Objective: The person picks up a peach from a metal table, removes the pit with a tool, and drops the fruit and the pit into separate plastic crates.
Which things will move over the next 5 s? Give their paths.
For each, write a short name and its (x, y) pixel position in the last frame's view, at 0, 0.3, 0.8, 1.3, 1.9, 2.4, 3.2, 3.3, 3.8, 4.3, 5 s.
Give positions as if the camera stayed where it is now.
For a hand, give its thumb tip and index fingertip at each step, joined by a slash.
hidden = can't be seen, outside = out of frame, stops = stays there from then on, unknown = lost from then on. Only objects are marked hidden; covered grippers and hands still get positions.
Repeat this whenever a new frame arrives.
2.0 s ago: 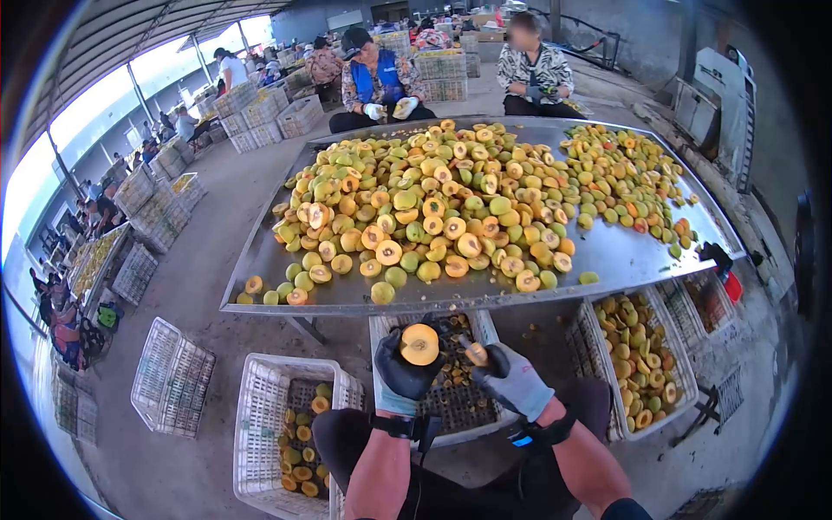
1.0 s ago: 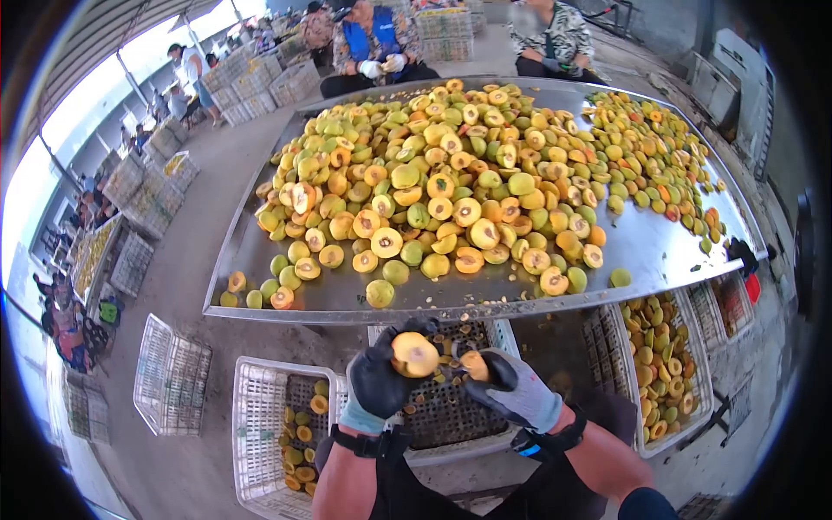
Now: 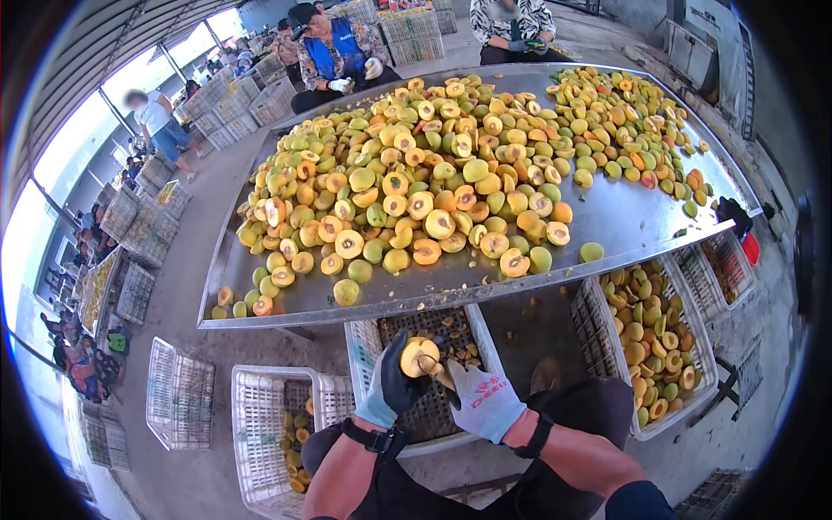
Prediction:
wooden-handled pitting tool: (438, 372) (432, 373) (429, 375) (428, 378) (430, 382) (425, 366) (409, 373) (414, 368) (410, 375) (409, 368) (404, 375)
yellow-orange peach half: (419, 356) (411, 369) (412, 371) (414, 372) (418, 378) (402, 351) (386, 364) (398, 361) (395, 366) (393, 360) (389, 366)
left hand: (432, 378)/(420, 339) (428, 388)/(420, 355) (428, 384)/(423, 357) (433, 376)/(425, 355) (429, 381)/(431, 366) (399, 357)/(405, 329) (402, 354)/(399, 343) (412, 355)/(405, 345) (380, 347)/(404, 343) (372, 346)/(399, 337) (366, 355)/(388, 345)
right hand: (454, 395)/(453, 370) (445, 396)/(448, 376) (445, 401)/(444, 379) (447, 404)/(444, 384) (443, 406)/(444, 388) (426, 382)/(419, 382) (423, 391)/(423, 384) (428, 389)/(425, 379) (417, 394)/(421, 388) (420, 389)/(419, 375) (414, 391)/(412, 383)

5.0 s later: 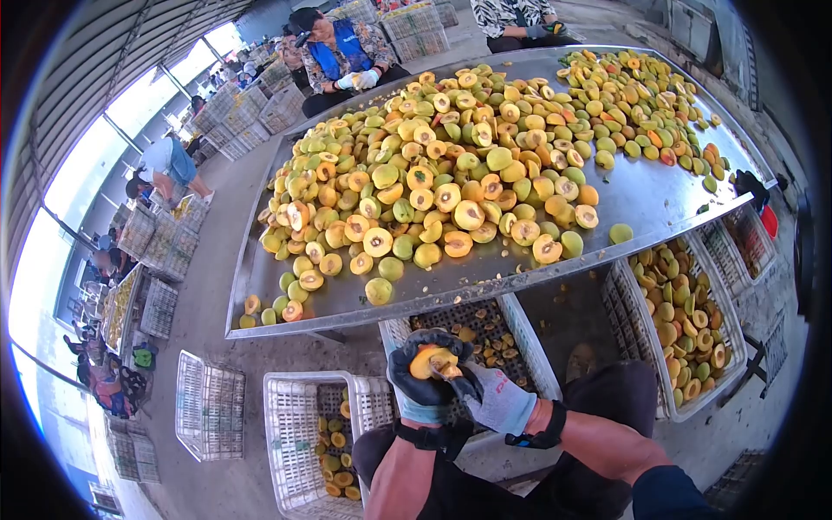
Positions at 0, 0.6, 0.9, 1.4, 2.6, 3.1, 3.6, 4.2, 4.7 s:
wooden-handled pitting tool: (449, 370) (453, 369) (459, 367) (459, 374) (466, 369) (464, 369) (490, 359) (488, 382) (491, 374)
yellow-orange peach half: (432, 363) (439, 357) (448, 357) (455, 358) (451, 358) (448, 354) (420, 357) hidden hidden
left hand: (408, 353)/(430, 341) (417, 339)/(442, 333) (434, 344)/(450, 336) (443, 343)/(450, 336) (429, 339)/(451, 340) (453, 341)/(455, 339) (414, 346)/(419, 331) (385, 292)/(362, 287) (354, 277)/(355, 271)
right hand: (459, 387)/(457, 379) (455, 385)/(457, 381) (457, 384)/(456, 382) (454, 391)/(451, 394) (466, 387)/(469, 386) (474, 396)/(479, 381) (494, 383)/(502, 370) (499, 406)/(506, 385) (502, 394)/(511, 377)

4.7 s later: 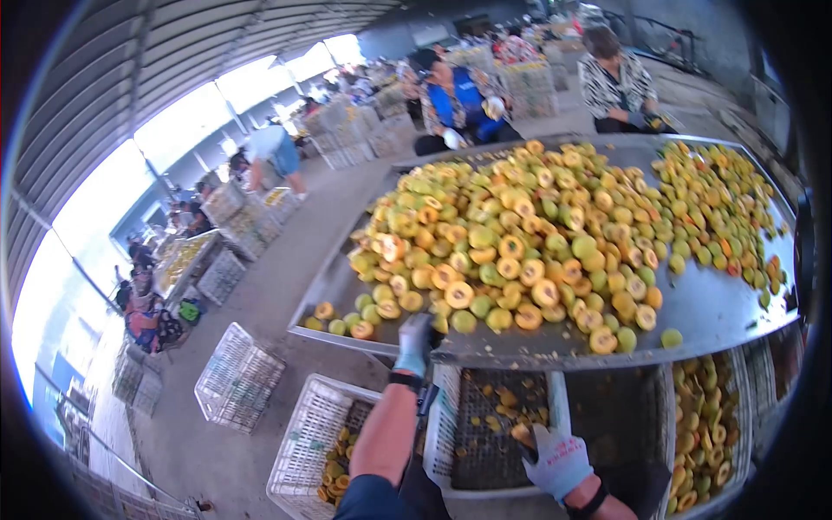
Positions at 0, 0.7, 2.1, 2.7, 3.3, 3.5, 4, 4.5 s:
wooden-handled pitting tool: (521, 434) (500, 427) (567, 387) (543, 408) (509, 401) (501, 403) (505, 409) (498, 420)
green-yellow peach half: (439, 326) (461, 398) hidden hidden hidden hidden hidden hidden
golden peach half: hidden hidden (518, 336) (517, 407) (462, 387) (477, 391) (494, 400) (489, 408)
left hand: (432, 319)/(433, 314) (467, 406)/(464, 385) (508, 354)/(508, 329) (515, 403)/(524, 390) (478, 396)/(475, 365) (472, 382)/(484, 374) (501, 393)/(507, 386) (503, 406)/(507, 398)
right hand: (524, 453)/(536, 441) (503, 448)/(508, 434) (550, 411)/(558, 395) (522, 418)/(521, 408) (507, 425)/(514, 409) (500, 428)/(507, 418) (499, 432)/(510, 421) (497, 441)/(502, 429)

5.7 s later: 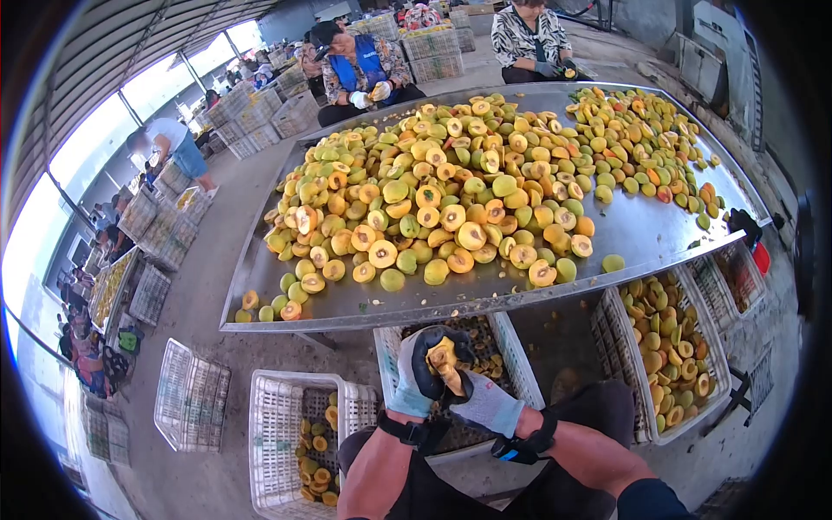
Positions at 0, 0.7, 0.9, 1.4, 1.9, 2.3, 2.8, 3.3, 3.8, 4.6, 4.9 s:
wooden-handled pitting tool: (450, 377) (452, 374) (451, 371) (452, 382) (456, 375) (465, 388) (465, 403) (556, 325) (538, 332) (489, 358) (472, 359)
golden peach half: (441, 355) (445, 354) (439, 353) (422, 349) (428, 373) (433, 392) hidden hidden hidden hidden hidden
peach half with reddish center: (542, 273) (542, 273) (542, 273) (542, 273) (542, 273) (542, 273) (542, 273) (548, 267) (488, 291) (386, 366) (398, 325)
left hand: (440, 343)/(449, 337) (446, 347)/(449, 342) (431, 336)/(437, 339) (399, 327)/(428, 329) (439, 370)/(441, 357) (437, 376)/(440, 370) (361, 376)/(340, 360) (557, 267)/(535, 267) (490, 286)/(493, 281) (388, 344)/(392, 354) (385, 312)/(403, 312)
right hand: (445, 406)/(440, 380) (452, 398)/(459, 381) (467, 390)/(468, 377) (466, 408)/(469, 393) (461, 393)/(462, 403) (469, 394)/(467, 409) (471, 419)/(469, 409) (555, 352)/(555, 332) (537, 360)/(538, 339) (488, 377)/(494, 365) (476, 383)/(482, 368)

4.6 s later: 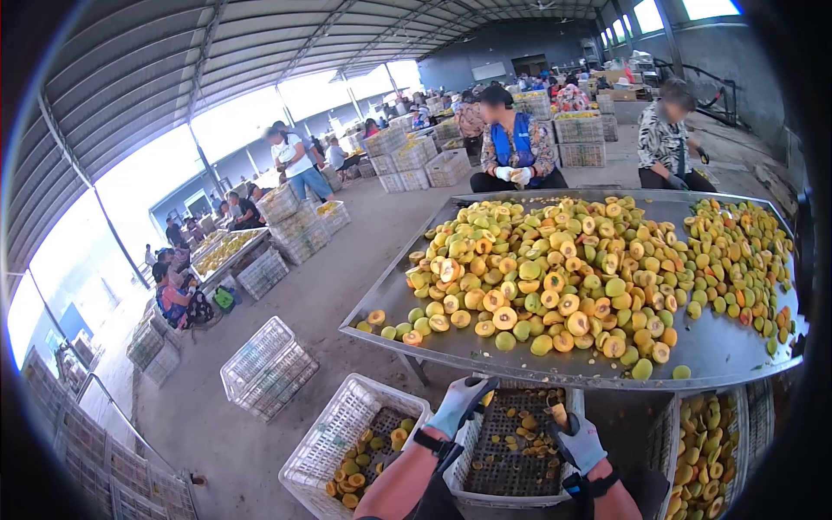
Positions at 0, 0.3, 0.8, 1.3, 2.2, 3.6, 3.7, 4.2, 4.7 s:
wooden-handled pitting tool: (559, 415) (547, 409) (566, 414) (543, 408) (539, 408) (538, 421) (535, 428) (532, 413) (531, 419)
peach half with reddish center: (485, 395) (504, 370) (538, 396) (524, 390) (529, 400) (531, 409) (530, 414) (531, 399) (538, 400)
left hand: (494, 379)/(493, 388) (499, 357)/(511, 362) (516, 393)/(542, 388) (535, 397)/(536, 382) (527, 387)/(541, 393) (539, 412)/(541, 408) (539, 416)/(540, 408) (530, 393)/(533, 388) (538, 400)/(538, 388)
right hand: (553, 428)/(560, 422) (544, 426)/(552, 418) (559, 431)/(566, 416) (540, 425)/(549, 420) (533, 428)/(540, 423) (527, 441)/(536, 428) (524, 445)/(534, 431) (519, 427)/(518, 427) (523, 437)/(528, 426)

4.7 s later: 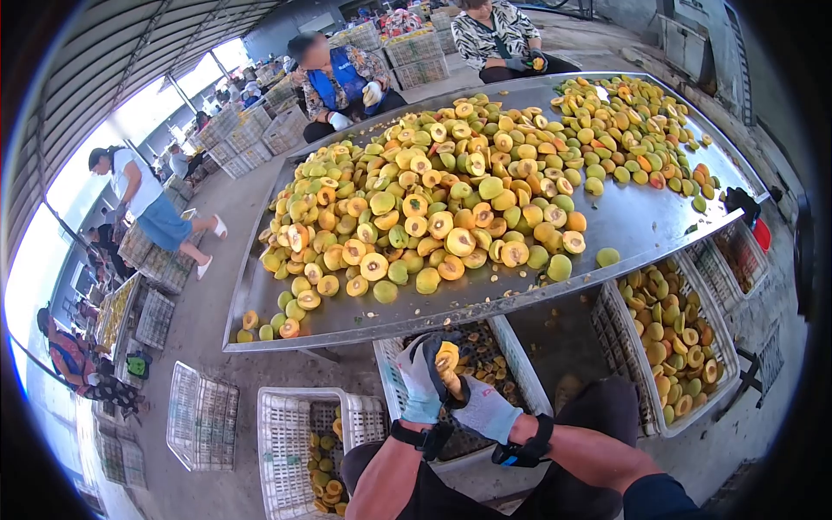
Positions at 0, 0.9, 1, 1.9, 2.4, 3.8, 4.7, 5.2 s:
wooden-handled pitting tool: (450, 380) (446, 389) (437, 390) (425, 411) (455, 387) (486, 390) (439, 386) (438, 387)
peach half with reddish center: (446, 356) (408, 368) (410, 370) (417, 361) (431, 381) hidden hidden hidden
yellow peach half: (428, 281) (428, 281) (428, 281) (428, 281) (428, 281) hidden (420, 374) (419, 378)
left hand: (446, 357)/(440, 342) (424, 368)/(417, 350) (419, 366)/(420, 350) (410, 346)/(429, 340) (441, 380)/(425, 371) (432, 277)/(414, 263) (422, 373)/(427, 361) (420, 369)/(425, 355)
right hand: (450, 405)/(450, 389) (442, 410)/(444, 399) (433, 412)/(434, 411) (431, 430)/(429, 446) (470, 403)/(476, 393) (499, 409)/(500, 385) (448, 409)/(455, 400) (445, 408)/(452, 398)

